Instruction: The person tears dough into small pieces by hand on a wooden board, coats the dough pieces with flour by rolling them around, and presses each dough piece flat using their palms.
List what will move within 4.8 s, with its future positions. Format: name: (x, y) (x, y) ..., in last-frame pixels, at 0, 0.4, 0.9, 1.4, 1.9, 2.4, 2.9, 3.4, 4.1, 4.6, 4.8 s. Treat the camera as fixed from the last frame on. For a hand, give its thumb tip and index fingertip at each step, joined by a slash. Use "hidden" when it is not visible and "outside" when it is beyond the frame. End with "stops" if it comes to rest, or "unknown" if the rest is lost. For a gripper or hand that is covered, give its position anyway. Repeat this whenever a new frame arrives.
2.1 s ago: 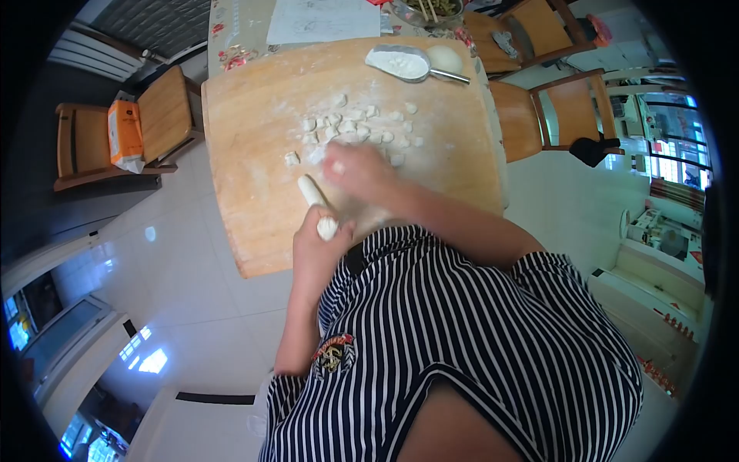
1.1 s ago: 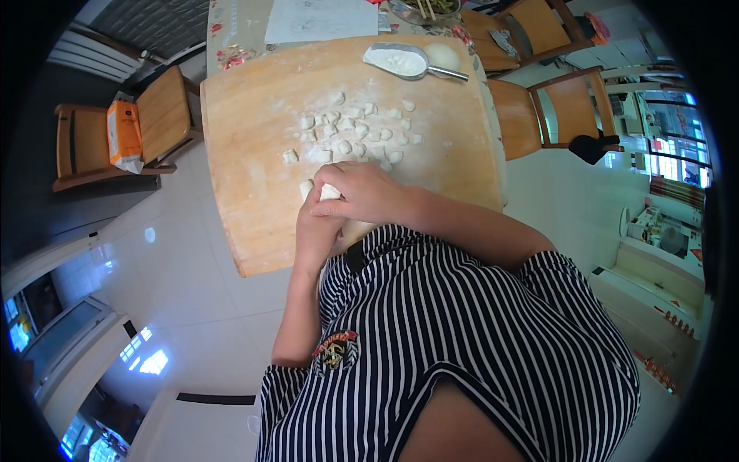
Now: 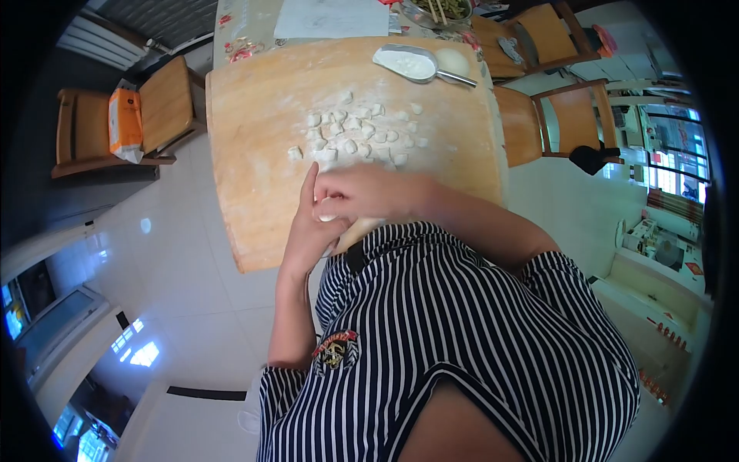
long white dough rope: (328, 216) (336, 197) (323, 213) (352, 196) (362, 207) (358, 195) (372, 188) (358, 201) (371, 191) (367, 204) (360, 199)
left hand: (349, 215)/(323, 173) (363, 209)/(350, 187) (351, 213)/(333, 209) (377, 208)/(356, 163) (385, 209)/(377, 198) (381, 203)/(358, 153) (390, 198)/(374, 167) (384, 203)/(369, 200) (384, 197)/(375, 165) (394, 209)/(376, 205) (385, 204)/(374, 191)
right hand: (320, 202)/(328, 194) (332, 207)/(337, 189) (353, 143)/(342, 130) (343, 173)/(349, 175) (380, 139)/(390, 136) (409, 126)/(406, 111) (365, 180)/(370, 167) (412, 120)/(414, 113) (367, 173)/(373, 164) (426, 121)/(428, 116) (426, 117)/(423, 110)

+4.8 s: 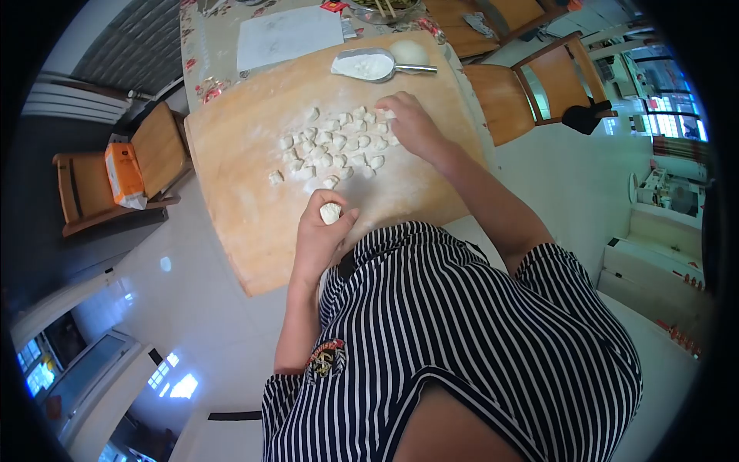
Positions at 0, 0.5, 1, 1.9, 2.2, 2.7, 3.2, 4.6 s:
long white dough rope: (330, 213) (345, 202) (349, 209) (343, 203) (346, 207) (324, 212) (341, 201) (353, 201)
small white dough piece: (389, 114) (413, 104) stops
left hand: (356, 213)/(343, 203) (364, 207)/(349, 173) (369, 212)/(363, 201) (360, 207)/(348, 178) (368, 208)/(359, 195) (350, 215)/(327, 173) (357, 213)/(344, 189) (374, 205)/(369, 194)
right hand: (386, 117)/(382, 111) (334, 182)/(340, 180) (354, 152)/(363, 148) (331, 196)/(339, 190) (332, 194)/(345, 185) (373, 158)/(376, 145) (327, 206)/(333, 190) (339, 187)/(354, 181)

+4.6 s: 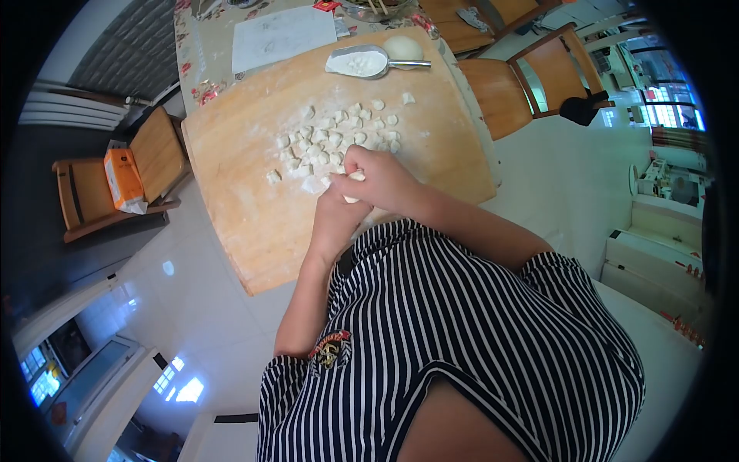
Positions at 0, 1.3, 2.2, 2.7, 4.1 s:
long white dough rope: (351, 195) (350, 188) (348, 187) (361, 184) (365, 183)
left hand: (371, 198)/(366, 188) (372, 190)/(365, 167) (368, 196)/(343, 147) (382, 190)/(375, 176) (388, 187)/(380, 171)
right hand: (336, 181)/(351, 175) (338, 173)/(350, 162) (355, 169)/(363, 165) (348, 167)/(359, 156) (354, 161)/(364, 156)

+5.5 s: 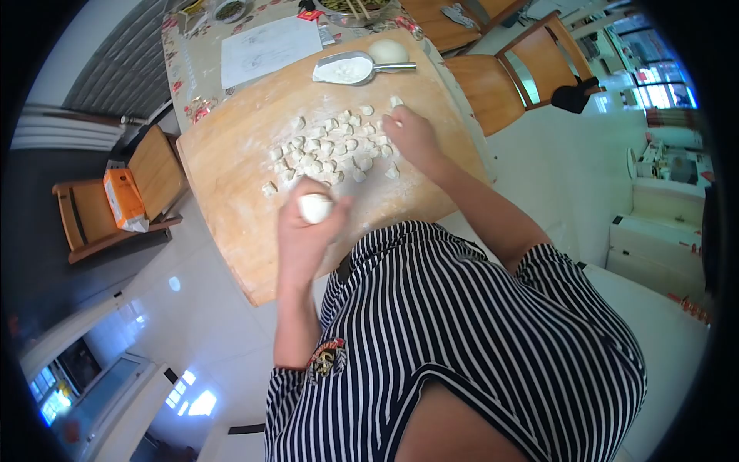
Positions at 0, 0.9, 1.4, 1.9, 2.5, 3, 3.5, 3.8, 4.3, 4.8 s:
long white dough rope: (314, 208) (335, 194) (270, 228) (319, 228) (296, 237) (278, 233) (308, 205) (269, 259) (271, 241) (300, 205)
left hand: (347, 199)/(330, 197) (349, 196)/(337, 171) (298, 216)/(281, 223) (334, 214)/(307, 170) (320, 219)/(307, 224) (298, 224)/(272, 195) (332, 205)/(324, 200) (290, 237)/(282, 246) (291, 234)/(257, 207) (323, 206)/(317, 197)
right hand: (377, 126)/(387, 126) (323, 183)/(330, 172) (350, 155)/(357, 149) (303, 219)/(309, 207) (333, 138)/(346, 137) (326, 199)/(319, 193) (292, 214)/(303, 195) (303, 160)/(314, 150) (294, 195)/(288, 194) (280, 210)/(290, 190)

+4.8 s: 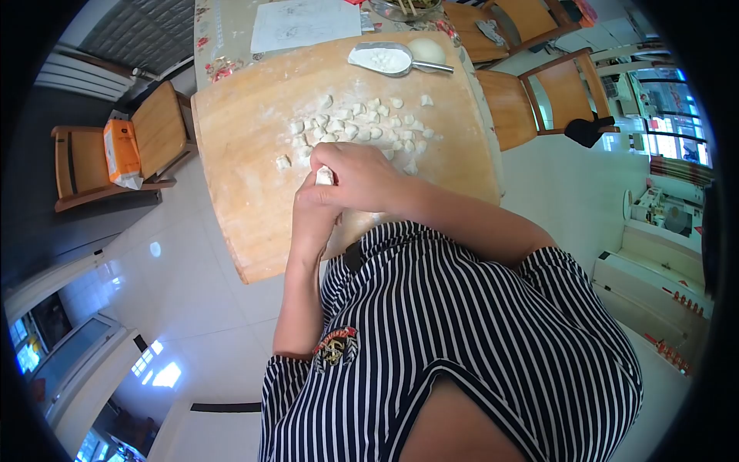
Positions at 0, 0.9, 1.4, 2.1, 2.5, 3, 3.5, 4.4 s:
long white dough rope: (324, 182) (302, 208) (316, 196) (281, 213) (320, 200) (273, 244) (276, 222) (254, 253)
small white dough piece: hidden hidden (321, 162) (295, 170) stops
left hand: (348, 187)/(340, 178) (329, 213)/(292, 168) (337, 194)/(328, 193) (306, 206)/(288, 179) (340, 197)/(323, 169) (298, 217)/(282, 224) (301, 215)/(270, 183) (285, 229)/(270, 244)
right hand: (307, 183)/(320, 164) (287, 216)/(295, 205) (301, 173)/(313, 165) (298, 185)/(314, 169) (299, 190)/(312, 180) (324, 141)/(334, 138) (324, 195)/(327, 182) (354, 130)/(364, 132)

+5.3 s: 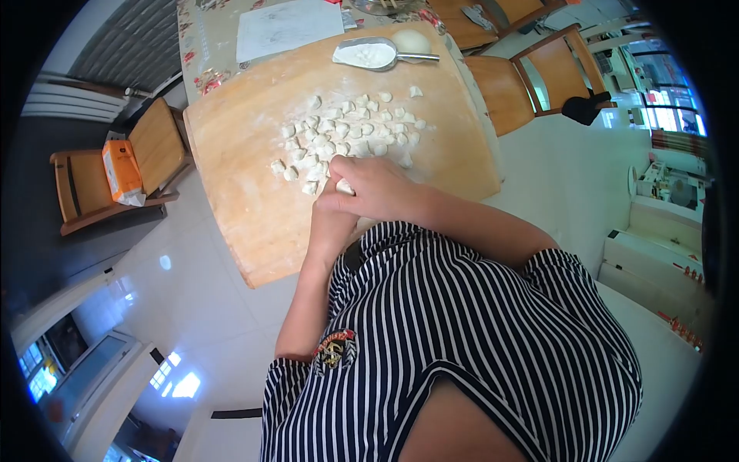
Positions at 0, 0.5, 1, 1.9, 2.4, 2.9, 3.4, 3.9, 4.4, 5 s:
long white dough rope: (344, 188) (366, 186) hidden hidden hidden hidden hidden hidden hidden hidden
small white dough piece: hidden (381, 142) (445, 137) (422, 152) stops
left hand: (362, 198)/(350, 176) (378, 180)/(375, 185) (332, 174)/(337, 174) (326, 198)/(313, 191) (275, 201)/(255, 200) unknown
right hand: (326, 195)/(341, 179) (365, 139)/(373, 139) (451, 123)/(440, 132) (422, 115)/(416, 110) (359, 64)/(343, 62) (340, 61)/(332, 57) (284, 125)/(274, 128) (356, 116)/(330, 109) (361, 54)/(352, 50) (364, 65)/(360, 62)

